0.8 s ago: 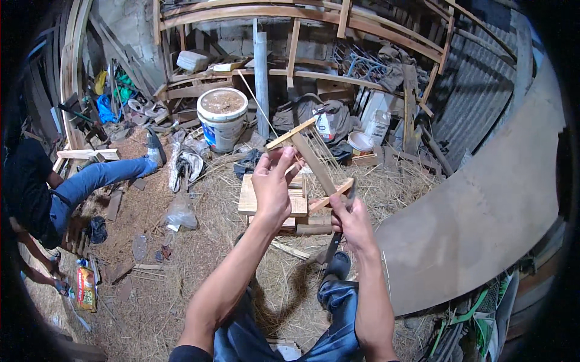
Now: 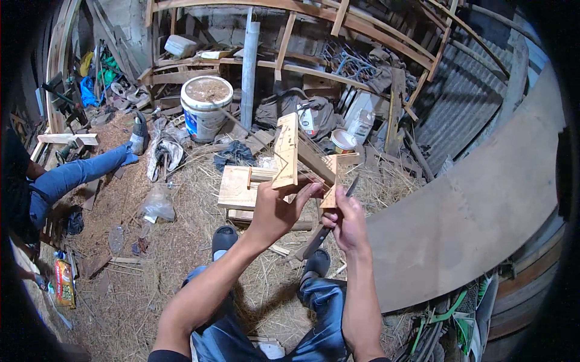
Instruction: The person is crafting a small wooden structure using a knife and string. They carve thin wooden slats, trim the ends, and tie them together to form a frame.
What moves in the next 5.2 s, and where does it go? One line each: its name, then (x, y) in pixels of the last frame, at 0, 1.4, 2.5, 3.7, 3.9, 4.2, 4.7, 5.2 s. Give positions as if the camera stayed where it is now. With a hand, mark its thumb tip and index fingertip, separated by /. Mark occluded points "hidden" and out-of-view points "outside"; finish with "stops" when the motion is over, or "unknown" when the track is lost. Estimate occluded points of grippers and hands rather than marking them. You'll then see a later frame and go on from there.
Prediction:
long thin wooden stick: (257, 138) (269, 132) (257, 136) stops

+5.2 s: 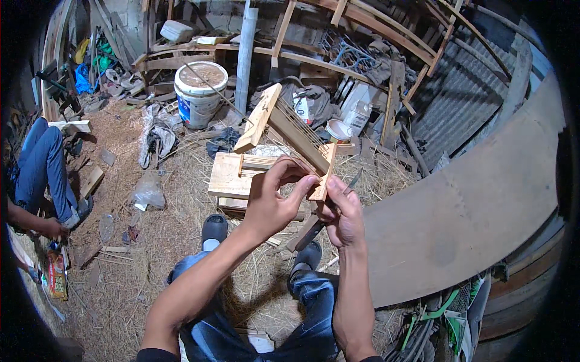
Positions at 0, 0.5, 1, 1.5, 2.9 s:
long thin wooden stick: (247, 120) (263, 115) (256, 113) (255, 113) (256, 133)
right hand: (332, 180)/(318, 176) (332, 179)/(318, 180) (332, 180)/(317, 184) (331, 180)/(316, 181) (318, 189)/(322, 178)

